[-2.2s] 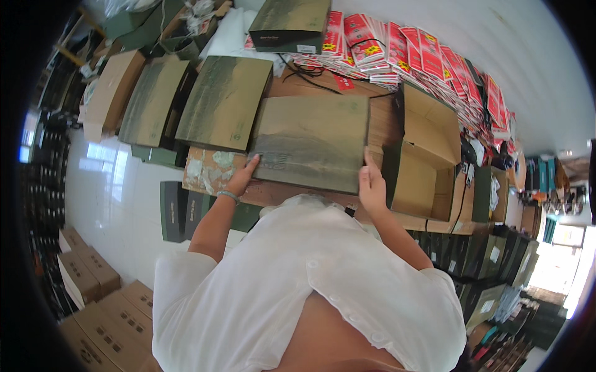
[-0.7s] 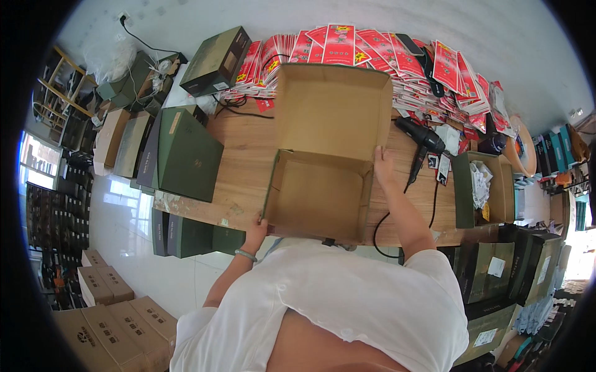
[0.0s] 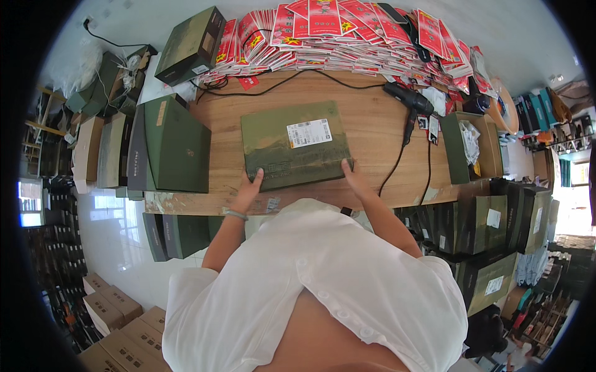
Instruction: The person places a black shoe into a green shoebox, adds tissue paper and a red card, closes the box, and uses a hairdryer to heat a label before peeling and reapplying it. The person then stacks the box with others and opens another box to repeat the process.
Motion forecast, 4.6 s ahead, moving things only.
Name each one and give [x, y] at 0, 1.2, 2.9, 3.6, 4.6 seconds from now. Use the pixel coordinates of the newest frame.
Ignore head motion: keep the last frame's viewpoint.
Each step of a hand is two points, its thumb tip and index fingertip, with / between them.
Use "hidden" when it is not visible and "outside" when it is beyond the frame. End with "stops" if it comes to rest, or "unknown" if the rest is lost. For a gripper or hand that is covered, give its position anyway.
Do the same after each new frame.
green and black shoebox: hidden [276, 136] [290, 141] [296, 149] [293, 148]
black hair dryer: [411, 100] [411, 100] [417, 124] [407, 140] [398, 140]
white barcode label: hidden [301, 124] [321, 128] [326, 137] [323, 139]
left hand: [257, 169]/[250, 167] [269, 194]/[259, 139] [289, 185]/[285, 143] [297, 190]/[294, 151] [297, 194]/[273, 149]
right hand: [345, 158]/[349, 156] [403, 137]/[415, 137] [421, 166]/[414, 166] [409, 181]/[409, 165] [400, 182]/[404, 166]

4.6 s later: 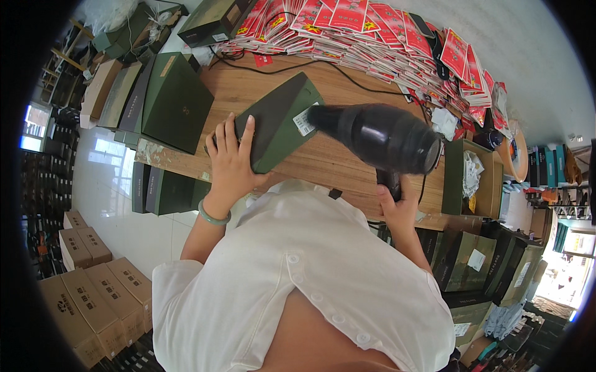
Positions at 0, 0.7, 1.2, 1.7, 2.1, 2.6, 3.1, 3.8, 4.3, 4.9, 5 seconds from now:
black hair dryer: [382, 138] [387, 146] [384, 143] [384, 136] [384, 123] [376, 129] [371, 136] [372, 149] [373, 145] [372, 129] [374, 128]
white barcode label: [304, 121] [307, 117] [305, 115] [305, 116] [308, 120] [302, 126] [307, 121] [307, 113] [305, 112] [303, 108] [307, 116]
right hand: [376, 186]/[387, 172] [378, 193]/[391, 177] [379, 191]/[389, 178] [379, 184]/[394, 166] [378, 173]/[389, 159] [372, 180]/[386, 163] [363, 184]/[379, 164] [366, 199]/[379, 185] [368, 195]/[382, 178] [367, 182]/[382, 168] [366, 179]/[381, 167]

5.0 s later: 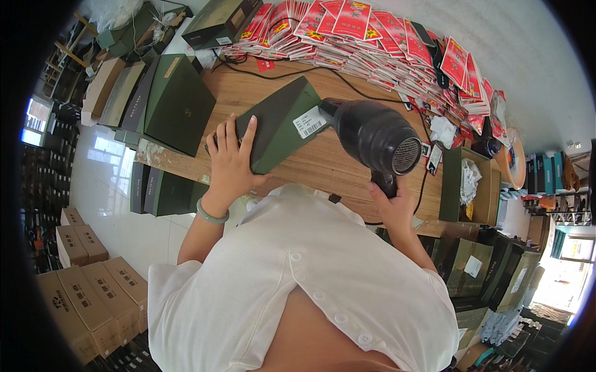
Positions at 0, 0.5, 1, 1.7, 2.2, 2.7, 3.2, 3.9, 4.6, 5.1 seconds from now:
green and black shoebox: [275, 125] [275, 126] [274, 125] [275, 126] [276, 126] [275, 125] [274, 124] [274, 125] [278, 129] [287, 144]
black hair dryer: [374, 136] [366, 136] [358, 150] [380, 135] [371, 132] [376, 142] [374, 149] [375, 136] [413, 112] [410, 141]
white barcode label: [309, 122] [310, 118] [310, 114] [308, 124] [310, 123] [308, 123] [308, 118] [309, 124] [308, 130] [320, 145]
left hand: [264, 172]/[255, 118] [266, 176]/[253, 119] [265, 173]/[255, 118] [266, 173]/[255, 119] [267, 173]/[256, 120] [266, 174]/[254, 119] [265, 174]/[253, 117] [266, 174]/[254, 119] [261, 178]/[252, 123] [268, 193]/[282, 150]
right hand: [366, 186]/[381, 174] [360, 190]/[374, 173] [358, 201]/[370, 184] [374, 186]/[388, 174] [364, 184]/[378, 168] [370, 191]/[382, 178] [371, 200]/[382, 185] [367, 185]/[381, 168] [405, 146]/[403, 157] [407, 155]/[399, 164]

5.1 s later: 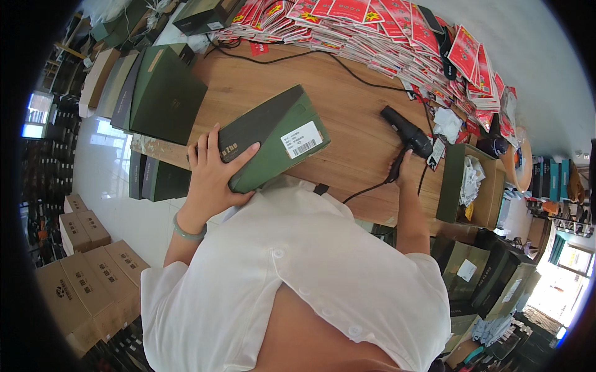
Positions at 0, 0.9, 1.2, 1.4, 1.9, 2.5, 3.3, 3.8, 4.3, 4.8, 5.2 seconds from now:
white barcode label: [302, 139] [306, 145] [306, 146] [307, 146] [307, 146] [307, 151] [312, 158] [308, 150] [305, 148] stops
left hand: [248, 189]/[259, 146] [254, 192]/[266, 152] [255, 193]/[266, 152] [254, 193]/[266, 152] [254, 194]/[266, 152] [255, 195]/[266, 153] [255, 197]/[268, 155] [254, 195]/[267, 153] stops
right hand: [406, 147]/[398, 157] [321, 129]/[319, 123] [322, 131]/[317, 125] [323, 133]/[320, 125] [321, 132]/[324, 130] [327, 146]/[325, 142] [345, 154]/[336, 152] [328, 155]/[327, 141] [320, 151]/[320, 132] [337, 150]/[317, 129] [316, 165]/[308, 153]

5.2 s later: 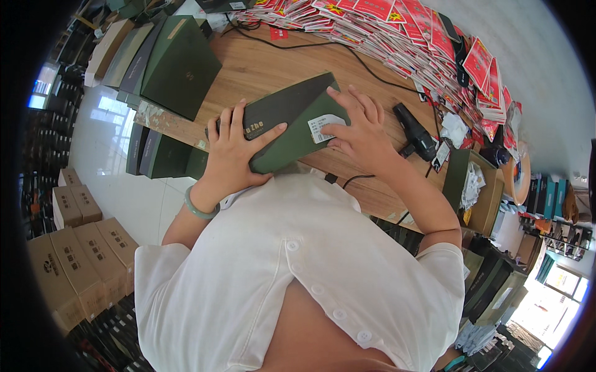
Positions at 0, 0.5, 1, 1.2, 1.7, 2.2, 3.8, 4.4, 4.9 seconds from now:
white barcode label: [325, 127] [325, 128] [325, 126] [325, 125] [324, 124] [324, 122] [337, 115] [358, 114] [397, 111]
right hand: [334, 149]/[328, 136] [334, 140]/[334, 138] [331, 137]/[332, 132] [330, 139]/[331, 133] [323, 140]/[325, 135] [326, 131]/[329, 128] [352, 112]/[347, 109] [379, 116]/[369, 110] [408, 118]/[398, 102]

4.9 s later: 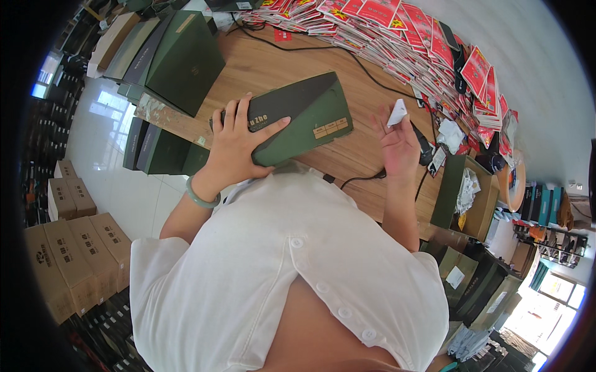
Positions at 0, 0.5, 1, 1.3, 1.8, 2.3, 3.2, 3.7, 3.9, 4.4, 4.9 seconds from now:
green and black shoebox: [285, 119] [264, 108] [208, 181] [215, 226] [176, 293] [165, 304] [165, 304] hidden hidden hidden hidden
white barcode label: [397, 113] [382, 110] [297, 114] [256, 141] [177, 201] [179, 210] [183, 163] [211, 112] [213, 97] [219, 87] [243, 76]
left hand: [266, 167]/[290, 123] [253, 169]/[247, 123] [214, 231]/[178, 231] [195, 264]/[197, 272] [169, 317]/[191, 319] [192, 265]/[199, 262] [181, 171]/[182, 171] [211, 121]/[209, 121] [207, 109]/[206, 105] [204, 83]/[210, 86] [181, 60]/[160, 30]
right hand: [407, 121]/[398, 105] [397, 112]/[377, 104] [308, 108]/[292, 110] [257, 137]/[253, 134] [172, 203]/[176, 191] [172, 212]/[178, 199] [189, 178]/[177, 150] [217, 129]/[213, 100] [210, 101]/[219, 86] [229, 83]/[232, 74] [241, 76]/[255, 67]

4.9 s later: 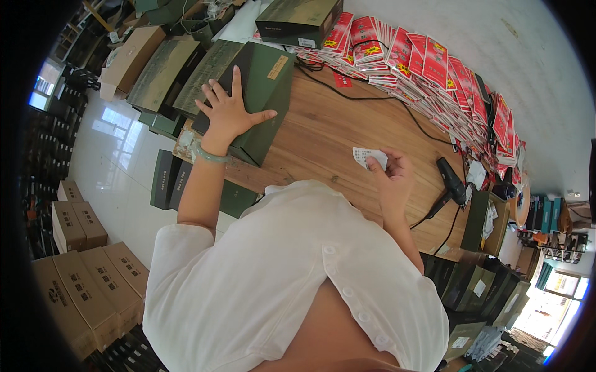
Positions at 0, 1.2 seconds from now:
green and black shoebox: [250, 100] [307, 147]
white barcode label: [370, 158] [355, 164]
left hand: [263, 111]/[234, 66] [309, 186]/[346, 167]
right hand: [369, 158]/[381, 150] [351, 168]/[362, 155]

